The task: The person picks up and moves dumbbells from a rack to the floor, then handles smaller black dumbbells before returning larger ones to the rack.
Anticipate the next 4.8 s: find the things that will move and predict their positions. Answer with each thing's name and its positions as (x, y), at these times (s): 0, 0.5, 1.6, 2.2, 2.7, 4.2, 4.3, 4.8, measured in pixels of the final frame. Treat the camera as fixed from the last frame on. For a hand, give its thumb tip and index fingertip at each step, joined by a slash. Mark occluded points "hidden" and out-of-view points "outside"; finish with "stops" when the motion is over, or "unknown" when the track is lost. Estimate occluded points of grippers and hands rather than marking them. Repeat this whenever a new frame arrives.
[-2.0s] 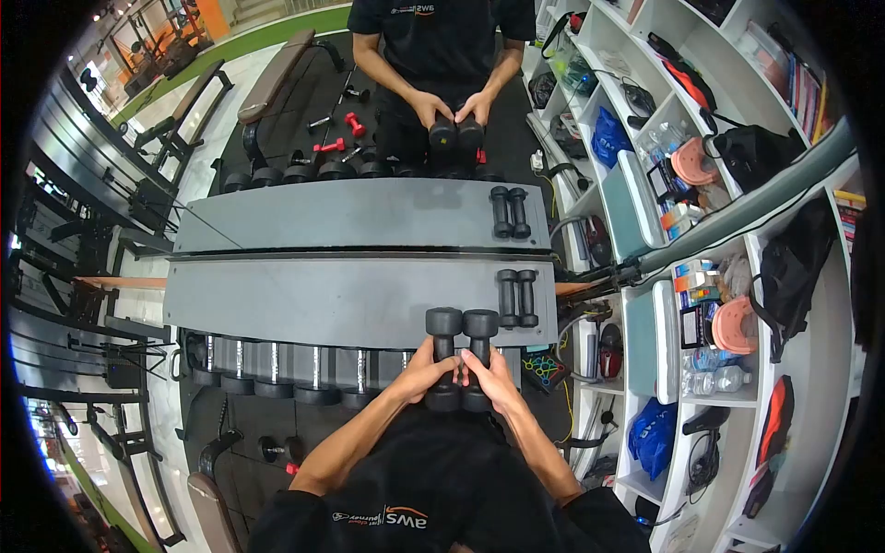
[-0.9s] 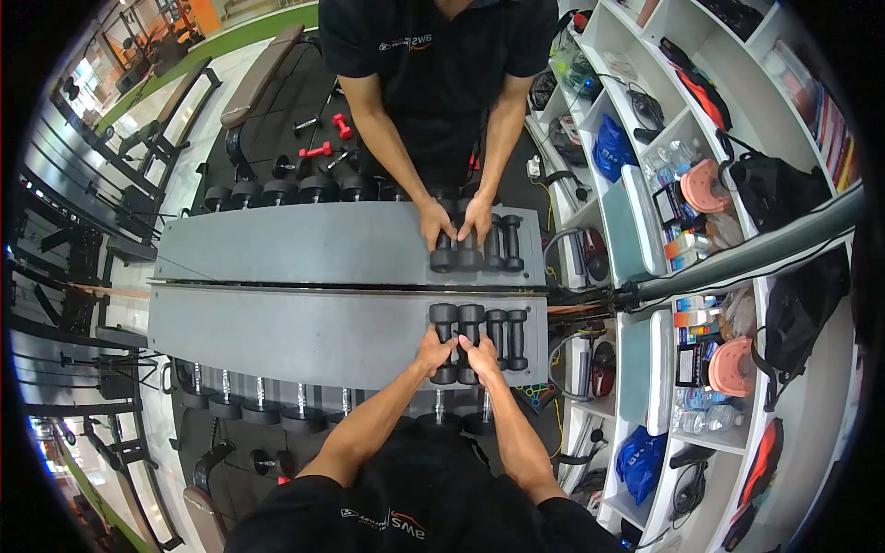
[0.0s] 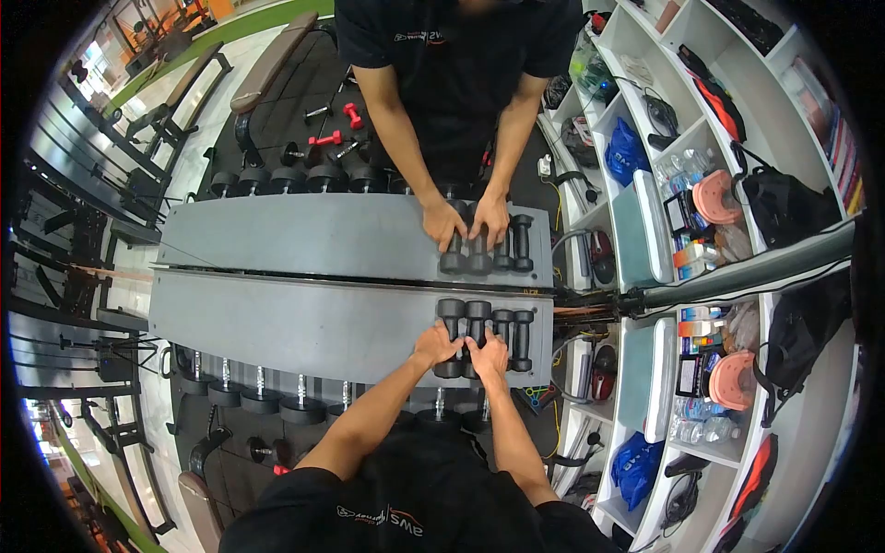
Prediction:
left hand: (462, 339)/(436, 328) (461, 345)/(439, 334) (337, 405)/(351, 391) (294, 443)/(305, 420) (304, 518)/(300, 493) outside outside outside
right hand: (468, 340)/(488, 327) (474, 349)/(488, 334) (389, 418)/(391, 398) (337, 462)/(328, 432) (340, 504)/(315, 472) outside outside outside

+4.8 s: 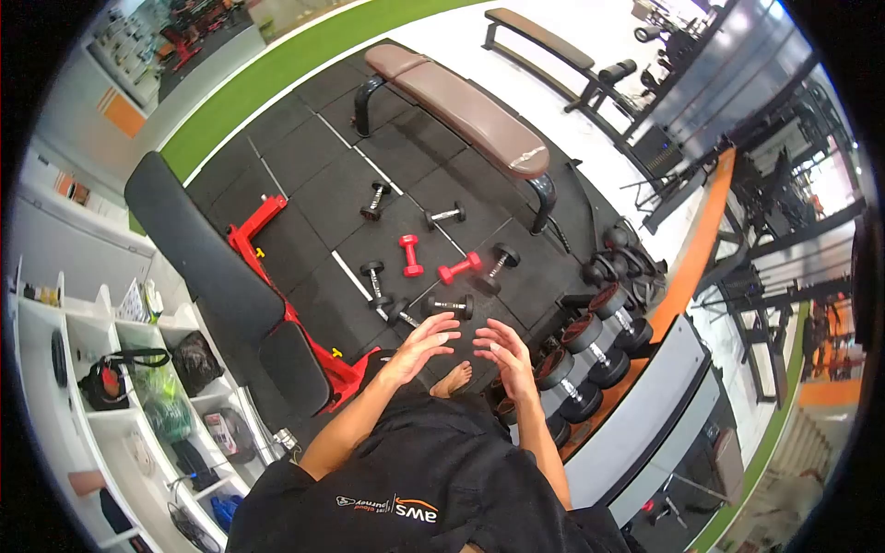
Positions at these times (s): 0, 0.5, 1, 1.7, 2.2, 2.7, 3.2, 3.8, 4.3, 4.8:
left hand: (444, 335)/(453, 315) (411, 288)/(416, 268) (356, 251)/(365, 238) (355, 220)/(357, 209) (361, 193)/(364, 181) (231, 125)/(256, 93) (165, 155)/(175, 126) (146, 205)/(157, 166) (140, 187)/(157, 148) (144, 120)/(161, 91)
right hand: (493, 344)/(489, 322) (461, 297)/(459, 277) (418, 260)/(423, 244) (447, 236)/(451, 223) (470, 202)/(466, 192) (392, 95)/(360, 107) (210, 125)/(208, 130) (206, 228)/(199, 199) (204, 146)/(194, 133) (152, 111)/(167, 81)

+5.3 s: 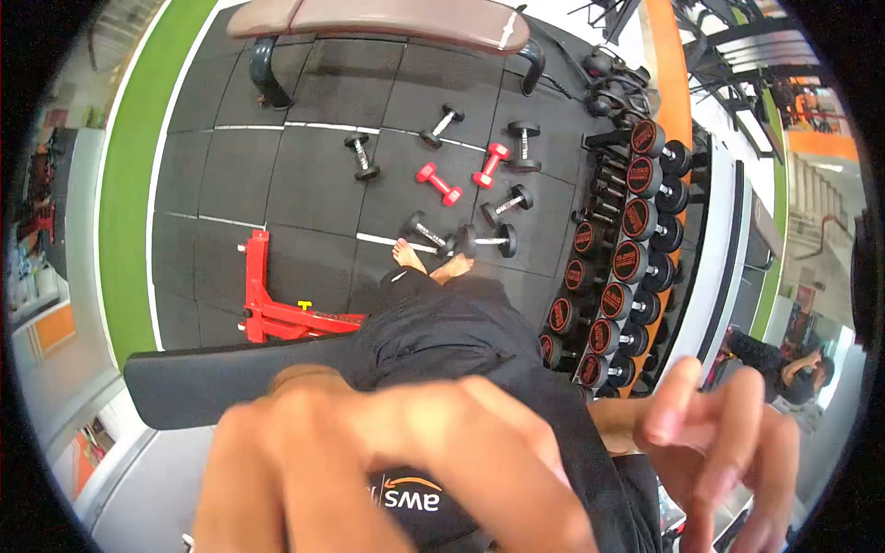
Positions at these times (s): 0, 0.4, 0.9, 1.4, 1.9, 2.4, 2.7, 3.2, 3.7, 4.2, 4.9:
left hand: outside (451, 175)/(475, 154) (432, 133)/(450, 134) (398, 65)/(420, 76) (406, 78)/(430, 91) (448, 16)/(463, 35) outside/(475, 12) (533, 23)/(535, 43) (547, 49)/(550, 68) (563, 42)/(564, 59) (583, 32)/(584, 53)

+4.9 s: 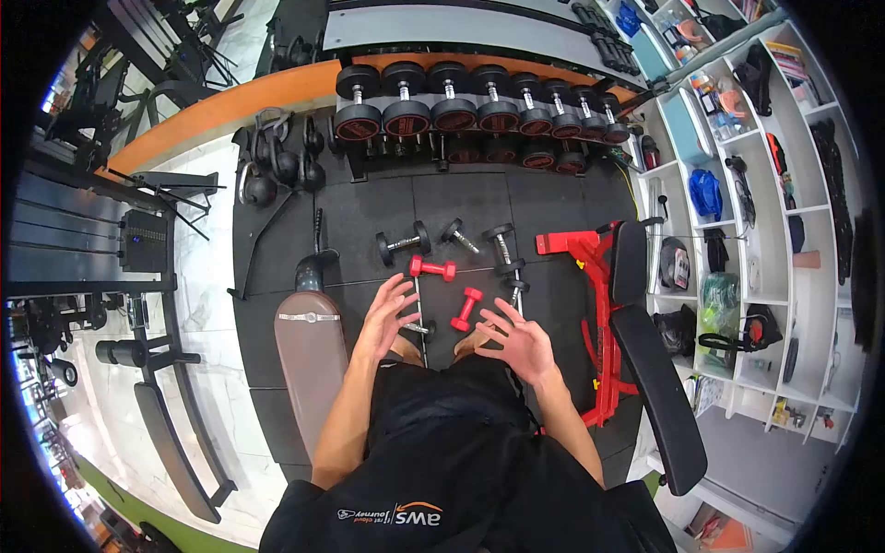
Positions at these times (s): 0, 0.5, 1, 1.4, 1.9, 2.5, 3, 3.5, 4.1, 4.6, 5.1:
red hex dumbbell: (433, 268) (433, 268) (433, 268) (433, 268) (432, 268) (440, 290) (435, 299) (443, 318) (526, 330) (662, 338) (695, 309)
red hex dumbbell: (466, 310) (466, 310) (466, 310) (466, 310) (467, 309) (466, 311) (467, 307) (472, 324) (572, 338) (680, 343) (728, 322)
left hand: (399, 297)/(402, 276) (434, 303)/(433, 290) (447, 285)/(443, 274) (442, 278)/(444, 261) (438, 276)/(438, 266) (447, 291)/(446, 288) (441, 298)/(440, 296) (450, 317)/(449, 314) (536, 329)/(531, 329) (666, 343)/(660, 345) (700, 306)/(695, 305)
right hand: (520, 322)/(496, 300) (550, 319)/(524, 311) (496, 304)/(482, 303) (477, 297)/(472, 298) (463, 300)/(464, 302) (465, 302)/(467, 305) (464, 298)/(465, 301) (466, 315)/(466, 317) (565, 333)/(564, 333) (674, 347)/(667, 345) (719, 332)/(713, 313)

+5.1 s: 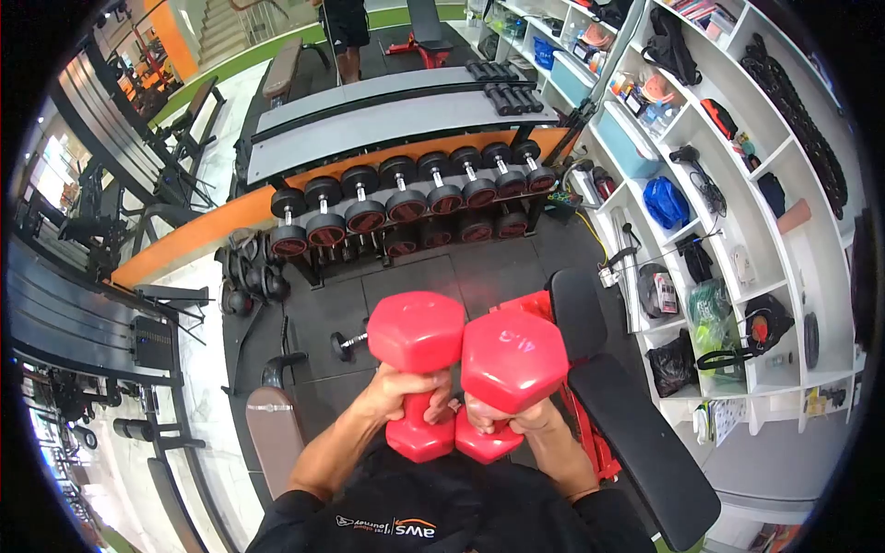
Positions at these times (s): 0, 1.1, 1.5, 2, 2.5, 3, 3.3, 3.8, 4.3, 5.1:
red hex dumbbell: (418, 383) (322, 191) (384, 141) (483, 92) (491, 77) (462, 63) (451, 69) (455, 74) (456, 64) (445, 66)
red hex dumbbell: (501, 393) (382, 179) (445, 125) (550, 95) (556, 77) (525, 71) (509, 79) (506, 70) (497, 64) (483, 92)
left hand: (438, 378)/(445, 376) (332, 189)/(338, 195) (397, 139)/(399, 143) (493, 88)/(489, 98) (504, 74)/(498, 84) (472, 58)/(469, 69) (462, 70)/(458, 69) (467, 75)/(459, 74) (466, 64)/(460, 64) (454, 67)/(449, 65)
right hand: (481, 408)/(467, 384) (383, 191)/(367, 170) (430, 135)/(422, 124) (538, 97)/(537, 94) (547, 78)/(546, 80) (514, 76)/(514, 71) (496, 84)/(495, 80) (495, 73)/(494, 69) (486, 63)/(486, 62) (474, 90)/(476, 91)

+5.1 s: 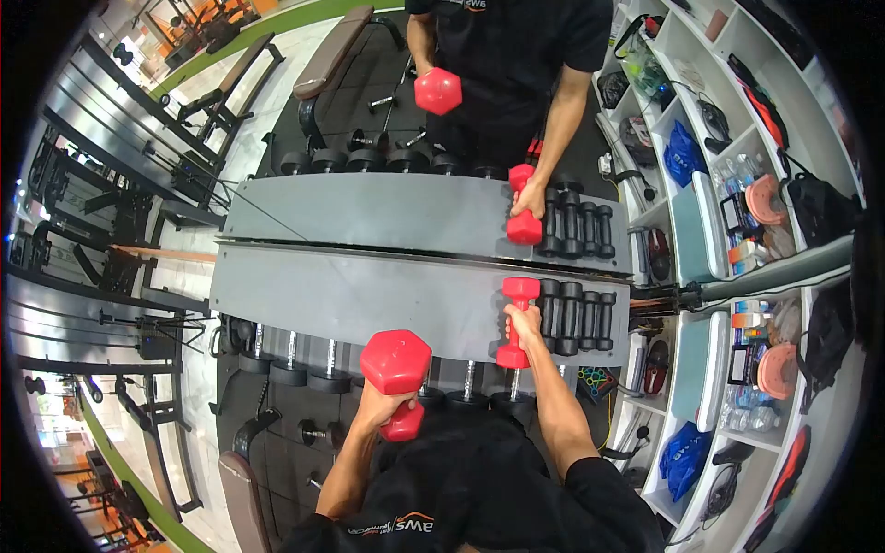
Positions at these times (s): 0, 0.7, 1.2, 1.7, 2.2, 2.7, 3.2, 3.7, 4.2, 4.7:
red hex dumbbell: (398, 388) (438, 342) (468, 315) stops
left hand: (419, 390)/(412, 381) (454, 336)/(453, 327) (483, 302)/(480, 304) (491, 301)/(488, 306) (490, 299)/(486, 304) (479, 297)/(475, 304) (479, 300)/(477, 304) stops

